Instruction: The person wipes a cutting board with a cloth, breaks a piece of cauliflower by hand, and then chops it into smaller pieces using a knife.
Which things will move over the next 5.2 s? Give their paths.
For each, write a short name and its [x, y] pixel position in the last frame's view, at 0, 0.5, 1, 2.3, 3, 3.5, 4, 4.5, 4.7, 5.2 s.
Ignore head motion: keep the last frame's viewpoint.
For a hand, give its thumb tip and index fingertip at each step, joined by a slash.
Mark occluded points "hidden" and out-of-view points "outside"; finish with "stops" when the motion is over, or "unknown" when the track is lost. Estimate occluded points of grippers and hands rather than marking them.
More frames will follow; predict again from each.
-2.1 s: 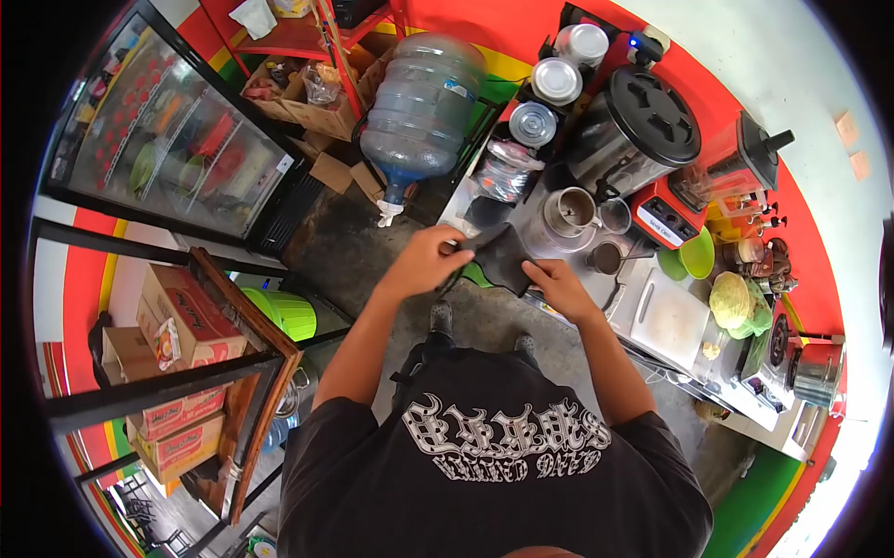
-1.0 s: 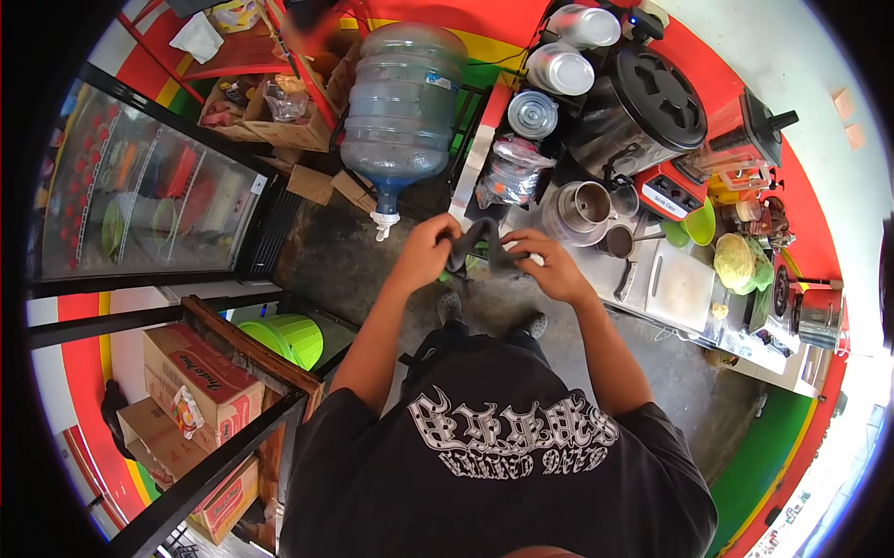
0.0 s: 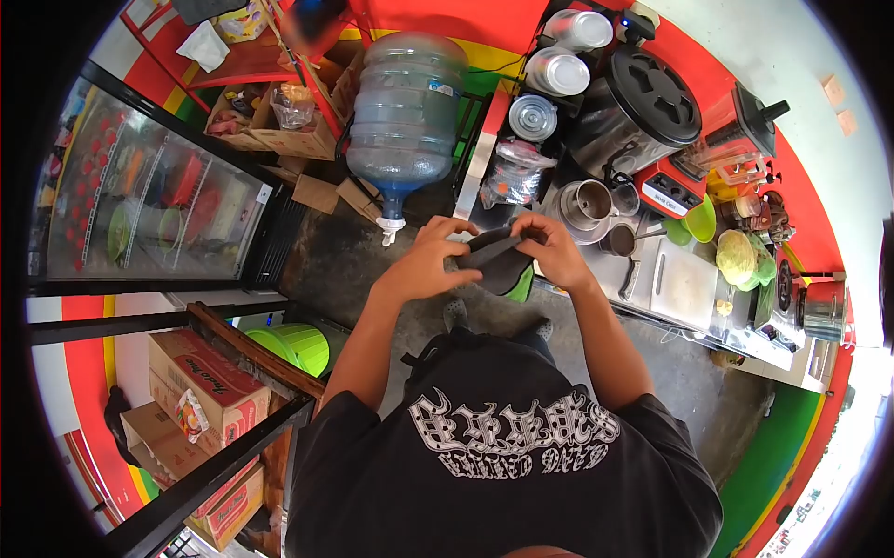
dark grey cloth: [496, 261] [487, 247] [496, 228] [524, 235] stops
small cauliflower piece: [724, 306] [724, 306] [724, 306] [724, 306] [724, 306] [724, 306] [723, 310] [761, 307] [773, 312] [786, 315]
left hand: [469, 273]/[466, 260] [466, 237]/[461, 220] [478, 251]/[482, 218] [628, 318]/[633, 313] [695, 318]/[699, 312] [721, 311]/[725, 302] [724, 312]/[727, 302] [762, 312]/[768, 297] [774, 317]/[782, 306] [790, 323]/[793, 310]
right hand: [514, 247]/[509, 235] [515, 246]/[518, 240] [500, 265]/[509, 229] [660, 341]/[664, 335] [724, 351]/[719, 347] [732, 327]/[727, 325] [728, 317]/[725, 310] [764, 314]/[762, 301] [772, 319]/[776, 305] [786, 323]/[787, 309]

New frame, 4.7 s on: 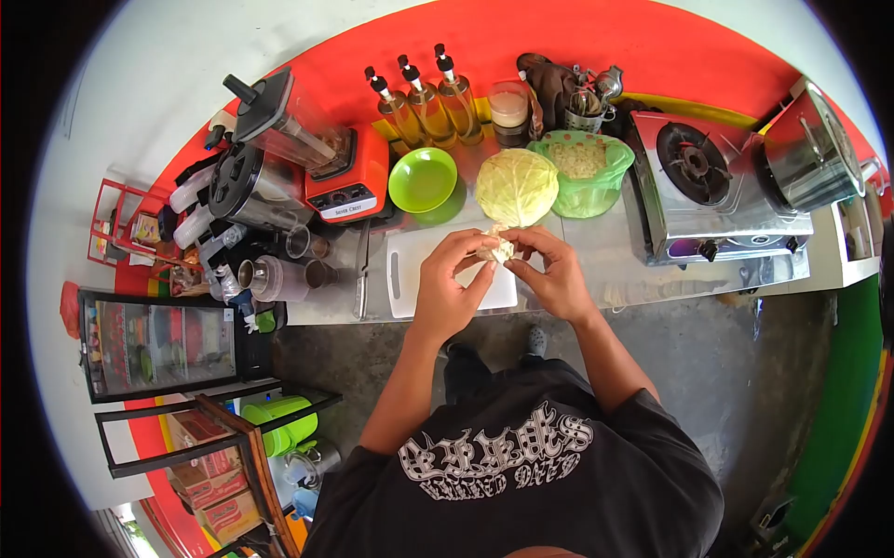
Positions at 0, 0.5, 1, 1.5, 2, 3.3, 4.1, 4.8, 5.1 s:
small cauliflower piece: [499, 250] [527, 241] [509, 235] [500, 237] [502, 247] [478, 264] hidden hidden hidden
left hand: [492, 261]/[494, 232] [528, 253]/[520, 224] [504, 231]/[505, 221] [503, 242]/[506, 208] [500, 251]/[511, 219] [481, 264]/[483, 250] [553, 188]/[559, 166] [556, 203]/[562, 181] [560, 189]/[559, 171]
right hand: [508, 264]/[503, 233] [534, 256]/[535, 223] [515, 247]/[518, 233] [516, 241]/[506, 240] [524, 241]/[518, 263] [533, 255]/[532, 253] [578, 181]/[583, 169] [588, 176]/[596, 155] [603, 184]/[617, 161]

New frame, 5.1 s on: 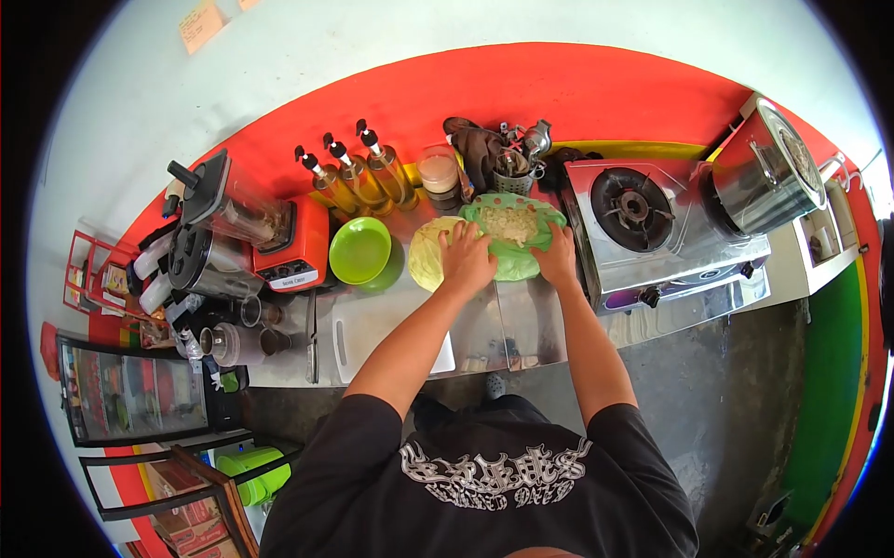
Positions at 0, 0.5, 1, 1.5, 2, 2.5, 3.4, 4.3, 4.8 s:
green plastic bag of shredded food: [511, 230] [546, 244] [540, 241] [529, 225] stops
whole pale green cabbage: [441, 252] [441, 252] [441, 252] [441, 252] [448, 255] [485, 291] [554, 305] stops
kitchen knife: [313, 340] [313, 340] [313, 340] [313, 340] [313, 340] [313, 340] [313, 340] [310, 341] [328, 350]
left hand: [488, 256]/[487, 237] [509, 226]/[491, 222] [502, 210]/[503, 211] [484, 212]/[481, 207] [433, 236]/[417, 238] [472, 281]/[443, 283] [517, 312]/[501, 282] [316, 372]/[300, 354] [332, 381]/[332, 367]
right hand: [534, 244]/[548, 218] [588, 257]/[592, 238] [586, 240]/[588, 221] [579, 212]/[580, 206] [461, 266]/[486, 243] [509, 307]/[540, 268] [568, 326]/[602, 304] [336, 377]/[337, 363] [319, 367]/[328, 368]

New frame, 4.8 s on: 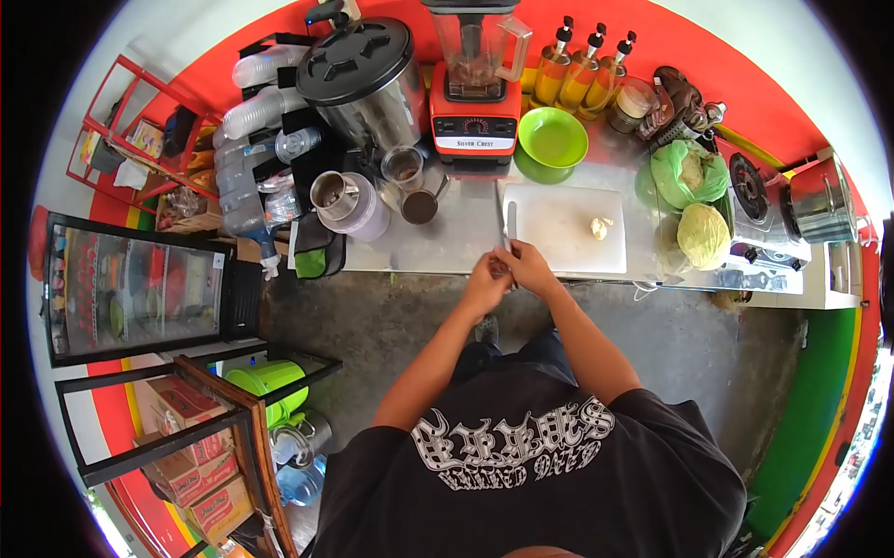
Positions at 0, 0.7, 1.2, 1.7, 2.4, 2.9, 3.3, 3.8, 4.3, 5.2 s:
small cauliflower piece: [599, 227] [602, 232] [558, 223] stops
kitchen knife: [503, 230] [632, 268] [630, 246] [628, 240] [604, 244] [602, 251] [598, 250] [594, 244] [594, 237] [592, 222]
left hand: [512, 264]/[503, 250] [601, 243]/[608, 224] [564, 233]/[574, 216] [605, 230]/[610, 226] [590, 243]/[596, 237] [591, 239]/[595, 233] [587, 240]/[592, 234] [586, 239]/[590, 233] [589, 230]/[589, 229] [584, 234]/[584, 237]
right hand: [499, 245]/[500, 250] [621, 299]/[616, 297] [623, 277]/[624, 273] [623, 268]/[627, 268] [603, 273]/[613, 277] [595, 270]/[605, 274] [592, 269]/[603, 273] [589, 264]/[599, 267] [591, 254]/[601, 256] [597, 257]/[602, 255]

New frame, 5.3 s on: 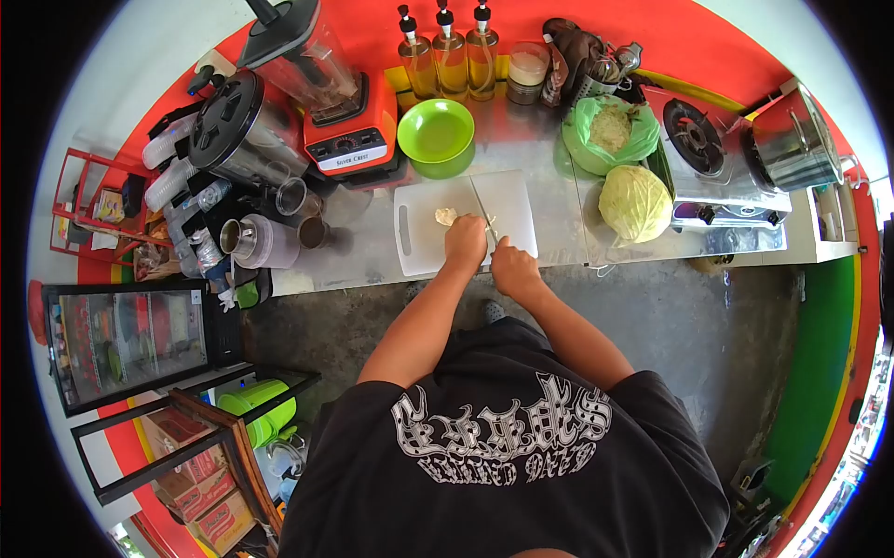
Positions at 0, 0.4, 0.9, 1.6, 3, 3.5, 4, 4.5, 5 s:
small cauliflower piece: [446, 216] [446, 216] [446, 216] [446, 216] [446, 216] [445, 218] [456, 228] [470, 232] [479, 228]
kitchen knife: [485, 213] [483, 213] [483, 216] [478, 211] [475, 217] [477, 225] [492, 215] [479, 202] [486, 188]
left hand: [478, 226]/[480, 229] [476, 224]/[479, 227] [479, 226]/[480, 228] [476, 223]/[476, 223] [474, 223]/[475, 224] [453, 230]/[453, 221] [459, 232]/[456, 217] [476, 236]/[471, 225] [483, 233]/[481, 221]
right hand: [499, 251]/[506, 247] [493, 248]/[504, 244] [493, 253]/[505, 248] [492, 246]/[504, 242] [490, 254]/[501, 250] [489, 256]/[501, 253] [504, 244]/[516, 241] [483, 239]/[490, 238] [489, 230]/[493, 239]

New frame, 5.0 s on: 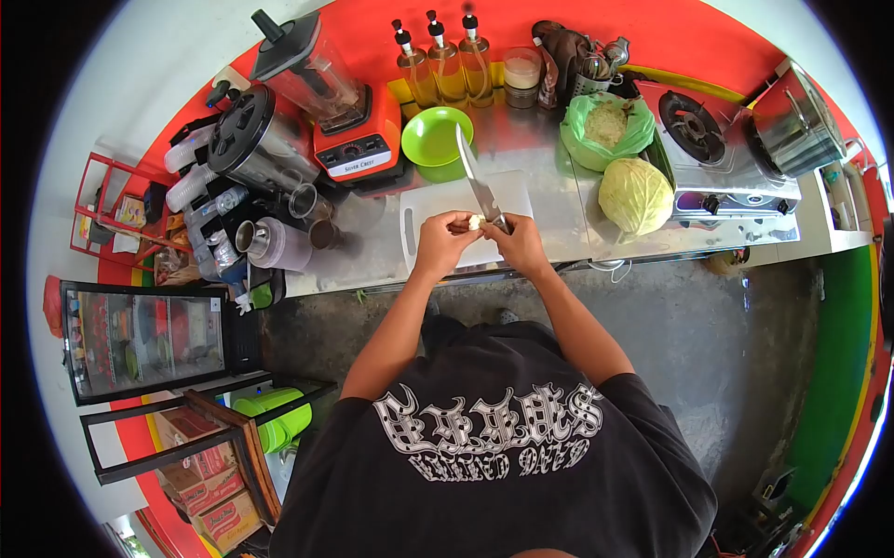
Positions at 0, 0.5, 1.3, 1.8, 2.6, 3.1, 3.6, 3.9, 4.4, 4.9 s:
small cauliflower piece: [475, 222] [478, 223] [440, 230] stops
kitchen knife: [481, 184] [497, 175] [466, 197] [473, 223] [480, 230] [469, 234] stops
left hand: [479, 226]/[478, 216] [478, 226]/[481, 214] [446, 230]/[442, 216] [467, 238]/[468, 230] [466, 237]/[470, 229] [465, 239]/[464, 234] [461, 240]/[460, 236] [461, 242]/[460, 235] [462, 238]/[463, 230] [466, 239]/[465, 230]
right hand: [485, 224]/[490, 233] [493, 219]/[492, 224] [469, 231]/[476, 233] [491, 256]/[500, 254] [491, 259]/[504, 265] [487, 264]/[502, 267] [480, 267]/[495, 270] [482, 263]/[496, 265] stops

